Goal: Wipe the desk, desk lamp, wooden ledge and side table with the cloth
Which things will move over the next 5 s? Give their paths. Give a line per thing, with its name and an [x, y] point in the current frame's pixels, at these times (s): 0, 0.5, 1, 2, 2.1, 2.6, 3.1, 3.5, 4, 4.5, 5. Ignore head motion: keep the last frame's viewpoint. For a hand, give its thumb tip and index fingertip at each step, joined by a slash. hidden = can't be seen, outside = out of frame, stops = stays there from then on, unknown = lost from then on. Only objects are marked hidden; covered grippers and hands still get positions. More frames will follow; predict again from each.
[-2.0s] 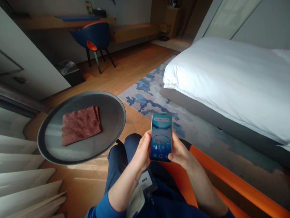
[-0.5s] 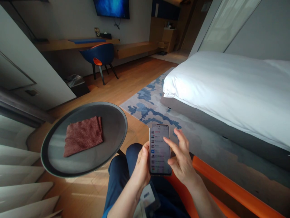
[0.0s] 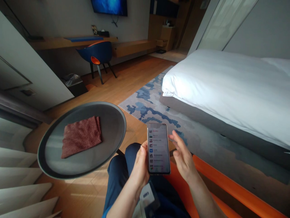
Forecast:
smartphone: [159, 149] [158, 149] [158, 149] [160, 151] [161, 152] [162, 152] [160, 150] [159, 150] [155, 146] [152, 144] [153, 145]
left hand: [143, 145]/[155, 142] [142, 144]/[152, 137] [143, 144]/[147, 134] [148, 149]/[149, 137] [148, 149]/[149, 137] [148, 149]/[150, 138] [143, 146]/[150, 135] [145, 148]/[148, 136] [137, 144]/[146, 130] [134, 143]/[143, 130] [133, 144]/[143, 131]
right hand: [174, 153]/[174, 133] [176, 152]/[168, 135] [174, 152]/[167, 137] [172, 154]/[169, 140] [173, 155]/[169, 140] [175, 156]/[171, 141] [175, 157]/[171, 138] [170, 156]/[168, 138] [172, 177]/[165, 152] [163, 188]/[154, 162] [179, 179]/[173, 150]

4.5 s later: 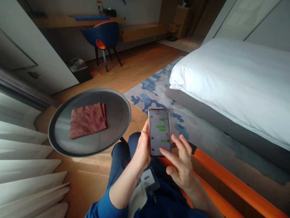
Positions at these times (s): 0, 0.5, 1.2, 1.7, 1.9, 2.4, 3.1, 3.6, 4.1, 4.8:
smartphone: [160, 133] [160, 133] [167, 139] [167, 140] [166, 140] [166, 140] [163, 139] [168, 144] [167, 144] [166, 142]
left hand: [142, 129]/[150, 118] [141, 130]/[150, 119] [148, 135]/[157, 122] [148, 135]/[157, 123] [148, 136]/[158, 124] [148, 135]/[156, 123] [146, 134]/[154, 123] [151, 138]/[161, 128] [149, 139]/[158, 129] [148, 136]/[158, 126]
right hand: [168, 173]/[160, 149] [185, 167]/[181, 140] [186, 165]/[180, 139] [186, 164]/[179, 137] [185, 165]/[180, 136] [185, 165]/[178, 137] [184, 165]/[177, 138] [178, 155]/[171, 127] [162, 146]/[160, 122] [182, 146]/[179, 125]

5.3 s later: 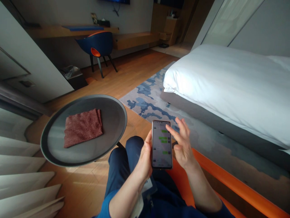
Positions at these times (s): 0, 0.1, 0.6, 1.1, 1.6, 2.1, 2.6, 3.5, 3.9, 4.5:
left hand: [145, 139]/[155, 128] [146, 140]/[156, 130] [145, 141]/[154, 131] [142, 140]/[152, 130] [140, 139]/[151, 130] [141, 141]/[149, 130] [142, 141]/[149, 129] [140, 140]/[149, 128] [139, 140]/[148, 129] [145, 144]/[154, 133]
right hand: [177, 149]/[166, 126] [172, 149]/[163, 126] [166, 146]/[163, 123] [185, 147]/[177, 129] [171, 159]/[171, 133] [167, 158]/[167, 136] [165, 158]/[167, 137] [165, 169]/[164, 135] [158, 168]/[164, 136] [183, 146]/[166, 137]

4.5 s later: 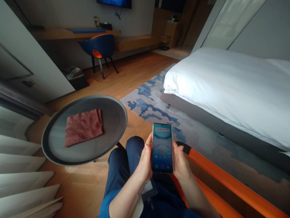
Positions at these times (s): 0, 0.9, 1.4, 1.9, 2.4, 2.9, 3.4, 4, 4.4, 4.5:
left hand: [145, 143]/[154, 132] [146, 144]/[153, 133] [148, 144]/[153, 133] [147, 145]/[150, 135] [163, 169]/[150, 139] [168, 181]/[150, 140] [167, 177]/[150, 141] [164, 168]/[152, 140] [163, 174]/[148, 141] [164, 176]/[148, 141]
right hand: [182, 145]/[165, 137] [181, 149]/[164, 141] [178, 148]/[163, 140] [184, 147]/[162, 141] [182, 146]/[162, 142] [184, 148]/[163, 143] [184, 149]/[163, 143] [175, 149]/[162, 144] [178, 149]/[162, 144] [177, 148]/[162, 144]

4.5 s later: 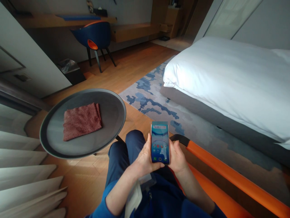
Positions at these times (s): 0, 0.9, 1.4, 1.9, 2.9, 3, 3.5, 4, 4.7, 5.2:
smartphone: [160, 143] [161, 145] [160, 145] [158, 145] [156, 144] [156, 145] [155, 144] [153, 144] [149, 143] [150, 143]
left hand: [163, 167]/[147, 134] [160, 169]/[147, 137] [161, 170]/[147, 136] [157, 146]/[150, 137] [145, 137]/[149, 135] [146, 138]/[149, 135] [154, 142]/[148, 137] [133, 130]/[141, 131] [130, 131]/[138, 131] [151, 149]/[139, 128]

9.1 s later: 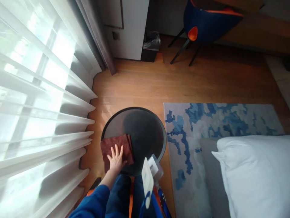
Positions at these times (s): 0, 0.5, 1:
folded reddish-brown cloth: [117, 152] [140, 131] [123, 128]
left hand: [125, 159]/[123, 146] [146, 144]/[150, 130] [123, 138]/[117, 131]

